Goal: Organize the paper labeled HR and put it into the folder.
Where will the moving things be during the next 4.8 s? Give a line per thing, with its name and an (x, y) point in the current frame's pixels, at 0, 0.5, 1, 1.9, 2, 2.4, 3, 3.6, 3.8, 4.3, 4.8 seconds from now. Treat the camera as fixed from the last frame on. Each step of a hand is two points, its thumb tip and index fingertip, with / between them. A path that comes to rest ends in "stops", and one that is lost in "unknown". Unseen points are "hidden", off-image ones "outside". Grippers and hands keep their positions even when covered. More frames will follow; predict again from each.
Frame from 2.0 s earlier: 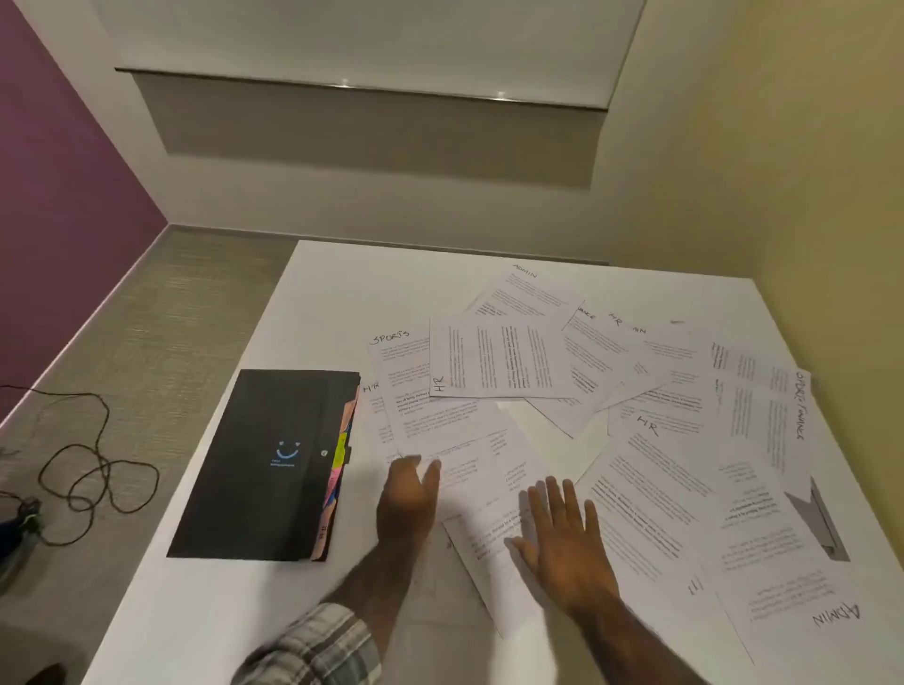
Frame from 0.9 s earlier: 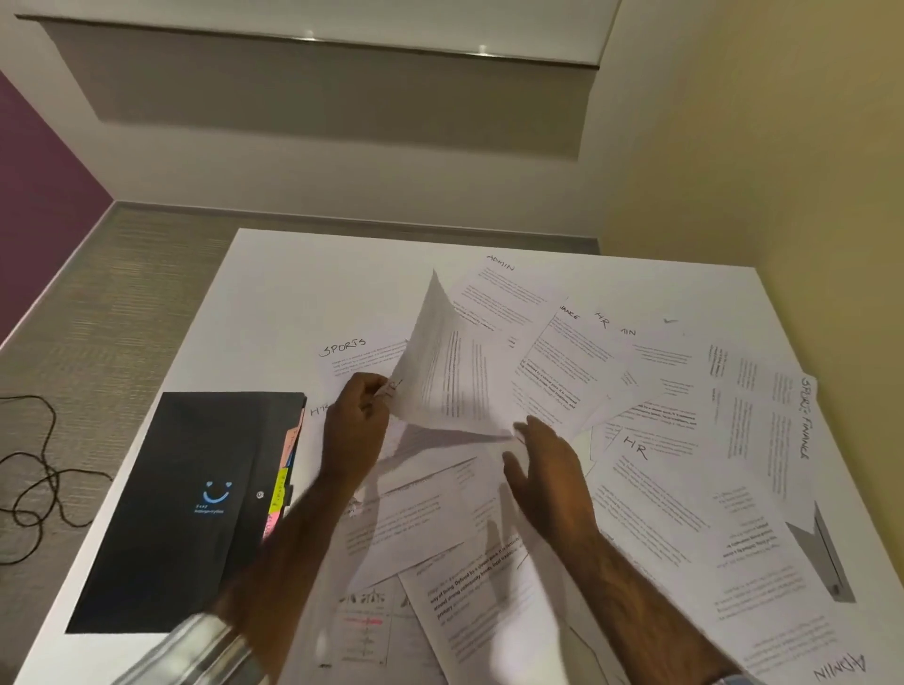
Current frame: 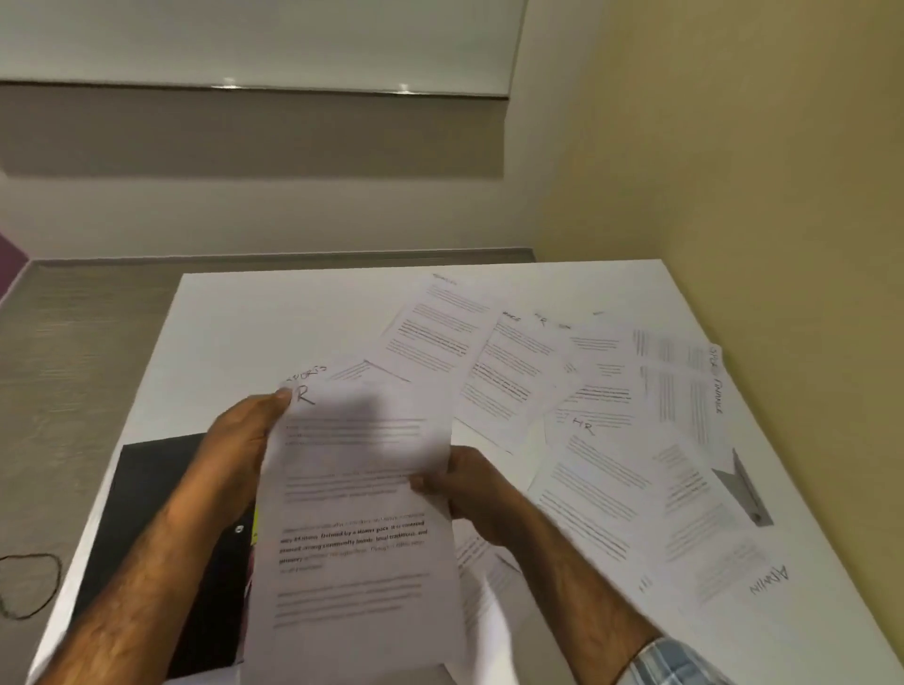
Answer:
paper sheet labeled HR: (360, 523) (429, 496) (526, 541) (548, 560) (546, 556) (528, 525) (495, 495) (544, 456) (559, 483) hidden hidden
paper sheet labeled HR: (593, 494) (593, 494) (593, 494) (591, 511) (591, 510) (677, 441) (568, 458) (537, 452) (542, 476) (512, 469) (542, 492)
left hand: (298, 393)/(314, 410) (375, 452)/(391, 441) (474, 522)/(470, 505) (487, 548)/(489, 539) (488, 544)/(490, 534) (475, 510)/(476, 500) (478, 460)/(483, 458) (518, 468)/(506, 450) (497, 480)/(518, 459) (434, 479)/(441, 483) (355, 517)/(279, 512)
right hand: (410, 484)/(407, 476) (485, 504)/(481, 484) (621, 524)/(655, 540) (646, 537)/(641, 535) (655, 522)/(650, 528) (767, 471)/(765, 465) (649, 464)/(646, 474) (602, 477)/(589, 458) (592, 490)/(595, 489) (564, 474)/(563, 480) (592, 497)/(588, 498)

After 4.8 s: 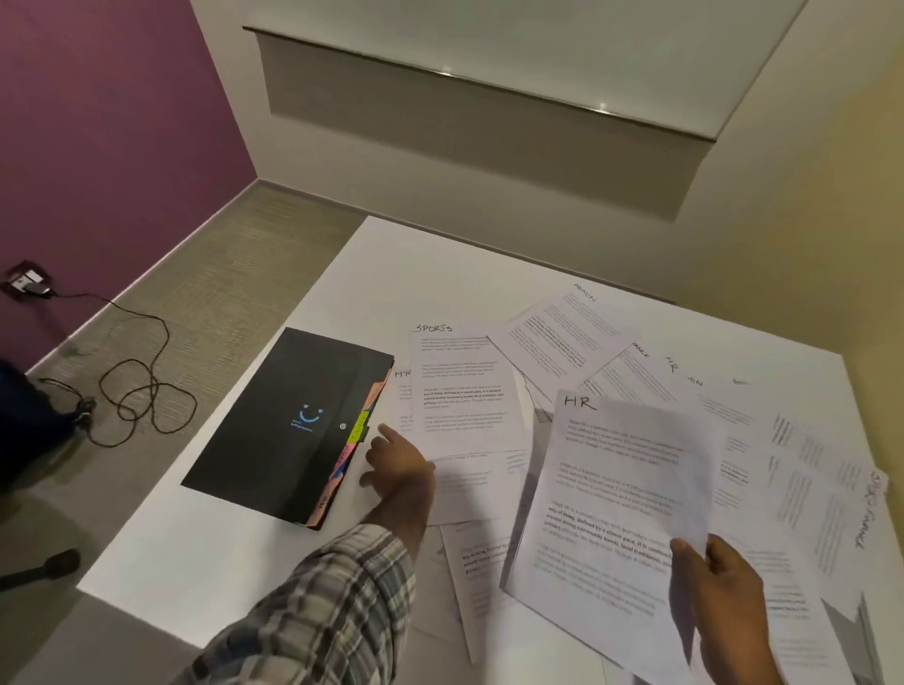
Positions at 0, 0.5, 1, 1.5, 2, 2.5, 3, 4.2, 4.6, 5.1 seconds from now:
paper sheet labeled HR: (617, 523) (638, 546) (659, 530) (617, 506) hidden hidden hidden hidden hidden hidden
paper sheet labeled HR: (403, 419) (416, 425) (429, 461) (465, 459) (591, 484) (588, 480) (572, 470) (525, 430) (532, 436) (548, 437)
paper sheet labeled HR: (678, 384) (678, 384) (678, 384) (678, 384) (678, 384) (678, 384) (678, 384) (678, 384) (691, 415) (768, 431)
left hand: (433, 462)/(377, 428) (411, 455)/(399, 447) (381, 455)/(384, 455) (397, 441)/(406, 438) (545, 466)/(553, 443) (553, 482)/(540, 457) (537, 459)/(531, 470) (490, 426)/(490, 408) (509, 438)/(500, 427) (523, 433)/(515, 423)
right hand: (675, 547)/(671, 546) (700, 569)/(693, 566) (720, 557)/(710, 560) (669, 517)/(660, 512) (709, 478)/(659, 471) (637, 505)/(637, 483) (646, 492)/(637, 496) (671, 440)/(720, 436) (708, 441)/(722, 439) (795, 452)/(794, 450)

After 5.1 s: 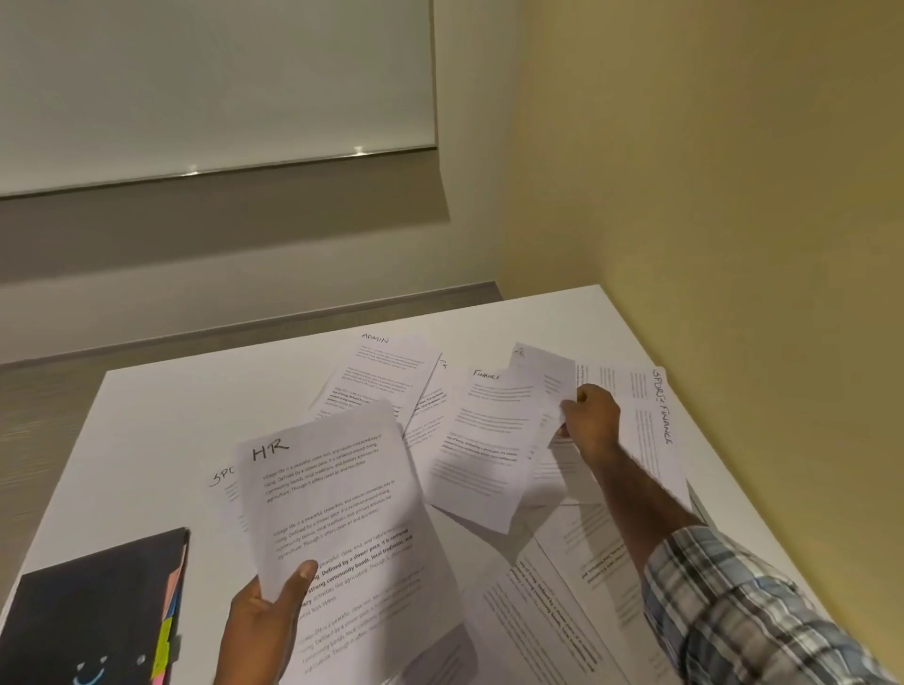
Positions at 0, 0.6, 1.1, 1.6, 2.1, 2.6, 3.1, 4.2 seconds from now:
paper sheet labeled HR: (346, 544) (373, 564) (376, 568) hidden hidden hidden hidden hidden
paper sheet labeled HR: (537, 410) (659, 420) (507, 582) (424, 604) (403, 572) (417, 603) (388, 603) outside
black expanding folder with smiley: (92, 619) (92, 619) (92, 619) (92, 619) (92, 619) (92, 619) (92, 619) (159, 637)
left hand: (309, 564)/(300, 556) (321, 560)/(310, 532) (383, 534)/(395, 516) (371, 587)/(383, 542) (355, 566)/(356, 545) (368, 596)/(372, 571) (346, 596)/(348, 583) outside
right hand: (573, 408)/(570, 409) (758, 371)/(744, 371) (570, 458)/(577, 478) (497, 526)/(494, 498) (470, 546)/(462, 511) (478, 578)/(474, 568) (458, 581)/(462, 586) outside

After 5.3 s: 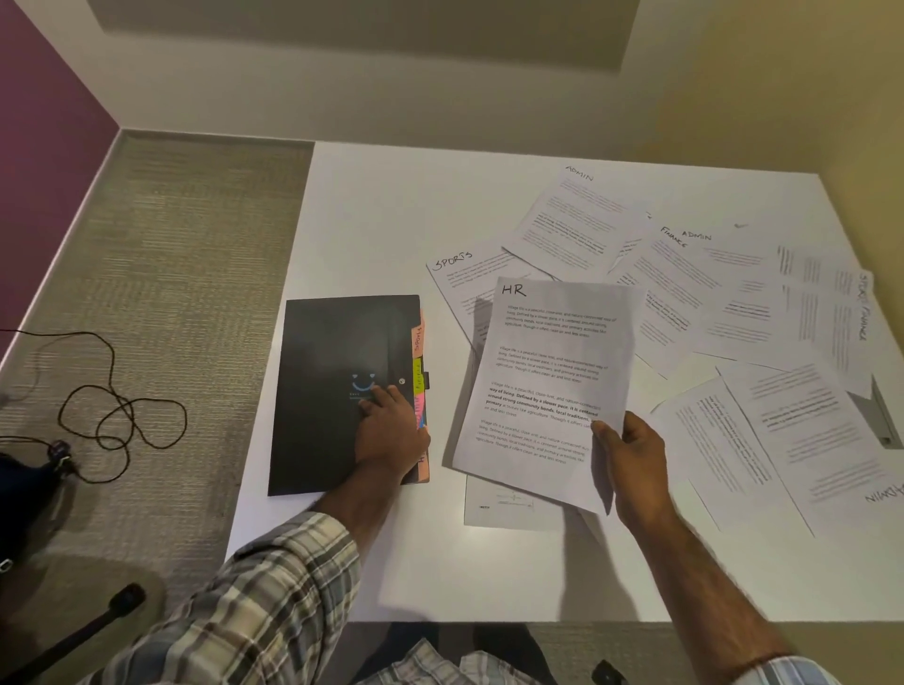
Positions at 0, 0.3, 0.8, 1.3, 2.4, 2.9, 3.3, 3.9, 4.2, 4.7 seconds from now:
paper sheet labeled HR: (548, 388) (545, 392) (548, 399) (544, 393) (531, 350) (511, 356) (535, 328) (438, 359) (424, 360) (416, 359)
black expanding folder with smiley: (350, 391) (350, 392) (351, 394) (349, 394) (345, 390) (340, 392) (341, 389) (333, 379) stops
left hand: (423, 431)/(386, 390) (422, 428)/(386, 389) (413, 417)/(398, 397) (409, 400)/(398, 394) (418, 422)/(411, 389) (406, 409)/(417, 353) (386, 392)/(369, 352) (385, 381)/(371, 354) stops
right hand: (601, 425)/(593, 413) (597, 428)/(590, 418) (603, 434)/(595, 424) (595, 430)/(587, 420) (580, 382)/(573, 378) (566, 385)/(559, 373) (584, 369)/(576, 363) (488, 379)/(478, 378) (473, 377)/(461, 379) (449, 360)/(447, 367)

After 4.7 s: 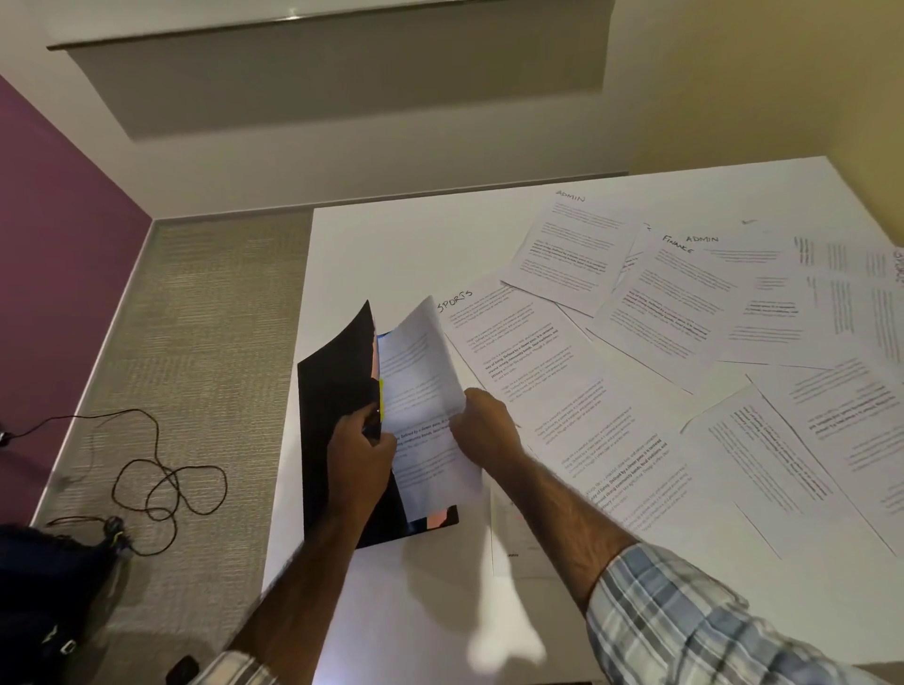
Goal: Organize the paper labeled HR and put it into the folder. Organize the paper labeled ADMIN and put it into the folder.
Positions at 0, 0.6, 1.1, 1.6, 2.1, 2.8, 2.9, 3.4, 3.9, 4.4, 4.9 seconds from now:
black expanding folder with smiley: (349, 428) (369, 427) (379, 444) (380, 448) (377, 429) stops
paper sheet labeled ADMIN: (847, 438) (847, 438) (847, 438) (847, 438) (847, 438) (847, 438) (847, 438) (847, 438) (849, 432) (879, 428) outside
left hand: (389, 432)/(376, 408) (403, 424)/(388, 402) (437, 434)/(416, 416) (420, 461)/(393, 441) (499, 460)/(471, 419) (811, 498)/(766, 437) (843, 521)/(801, 457) (859, 536)/(864, 483) (863, 538)/(865, 485) outside/(882, 469) outside
right hand: (452, 407)/(452, 413) (407, 434)/(407, 441) (436, 438)/(449, 412) (515, 469)/(516, 448) (658, 501)/(671, 453) outside outside outside outside outside outside

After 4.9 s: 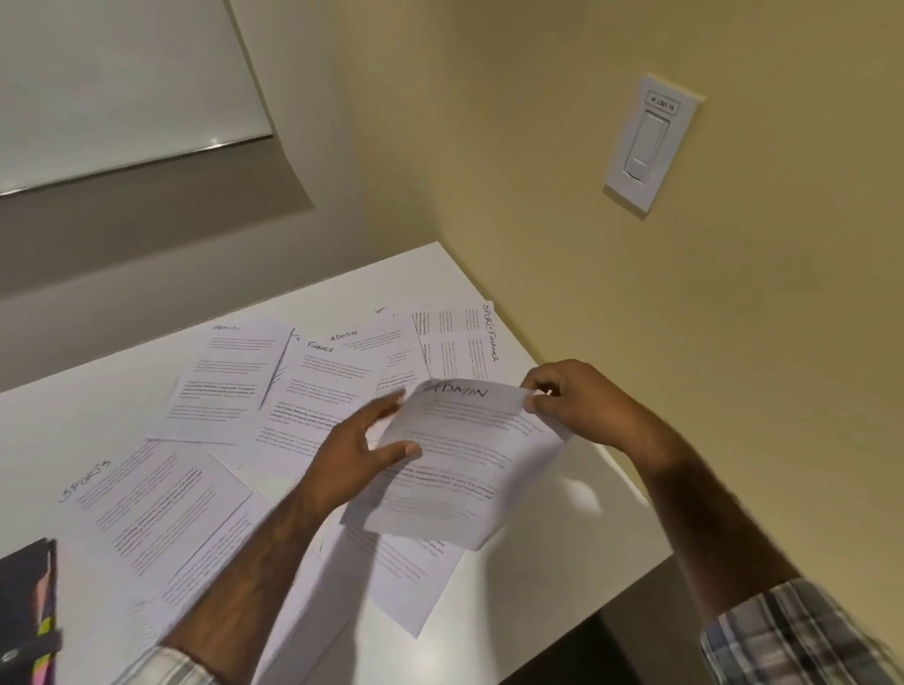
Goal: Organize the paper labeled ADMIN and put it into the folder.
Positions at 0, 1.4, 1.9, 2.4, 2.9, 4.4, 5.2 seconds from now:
paper sheet labeled ADMIN: (455, 463) (334, 491) (364, 487) (360, 478) (320, 542) (283, 541) (249, 512)
paper sheet labeled ADMIN: (205, 565) (241, 613) (262, 602) (244, 662) (224, 621) hidden hidden
left hand: (419, 447)/(405, 400) (224, 634)/(164, 668) (233, 653)/(195, 670) outside (221, 652)/(227, 621) (215, 592)/(224, 590) (171, 540)/(198, 527)
right hand: (531, 400)/(524, 410) (366, 476)/(378, 491) (401, 481)/(413, 492) (400, 465)/(400, 470) (360, 518)/(353, 527) (320, 548)/(302, 546) (285, 486)/(281, 481)

